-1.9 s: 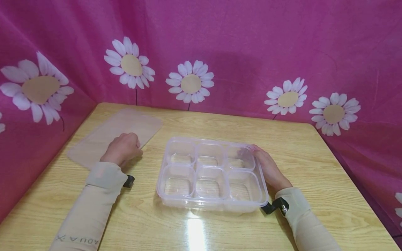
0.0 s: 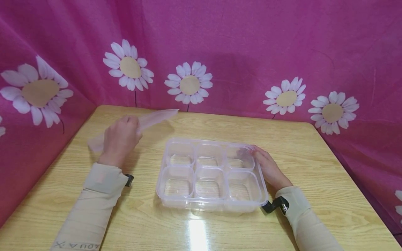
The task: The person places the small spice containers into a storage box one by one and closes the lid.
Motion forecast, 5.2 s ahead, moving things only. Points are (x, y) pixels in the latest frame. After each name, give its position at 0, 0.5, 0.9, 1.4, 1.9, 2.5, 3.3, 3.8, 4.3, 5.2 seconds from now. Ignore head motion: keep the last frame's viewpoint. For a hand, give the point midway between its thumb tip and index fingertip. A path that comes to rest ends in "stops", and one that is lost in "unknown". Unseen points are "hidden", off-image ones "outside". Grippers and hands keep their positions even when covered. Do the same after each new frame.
translucent plastic box lid: (133, 128) (139, 120) (144, 118) (154, 116) (178, 126) (205, 131) (221, 119) (217, 134) (215, 152) (213, 168)
left hand: (140, 128) (141, 113) (148, 108) (155, 108) (176, 119) (178, 117) (163, 110) (169, 115) (174, 131) (174, 148)
right hand: (246, 148) (246, 148) (246, 146) (250, 136) (239, 138) (246, 137) (269, 129) (267, 122) (256, 132) (251, 147)

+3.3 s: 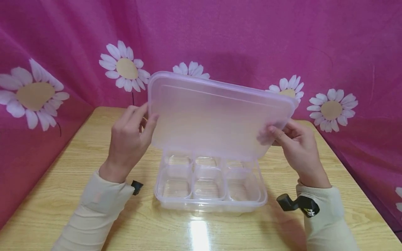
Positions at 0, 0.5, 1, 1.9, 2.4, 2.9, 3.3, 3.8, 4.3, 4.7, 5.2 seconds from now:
translucent plastic box lid: (217, 119) (214, 134) (212, 152) (210, 168) stops
left hand: (159, 111) (165, 115) (171, 131) (171, 149) (172, 152) (171, 153) (171, 153) (175, 148) (180, 154) (179, 155) (178, 161)
right hand: (267, 128) (264, 121) (254, 131) (250, 146) stops

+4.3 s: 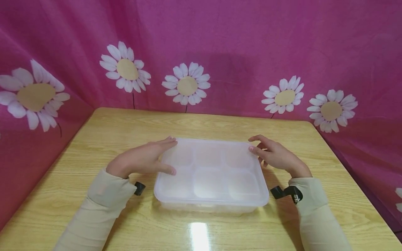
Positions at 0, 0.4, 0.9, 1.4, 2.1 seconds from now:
left hand: (180, 155) (180, 156) (178, 162) (173, 169) (174, 170)
right hand: (249, 146) (248, 147) (248, 148) (254, 157) (254, 158)

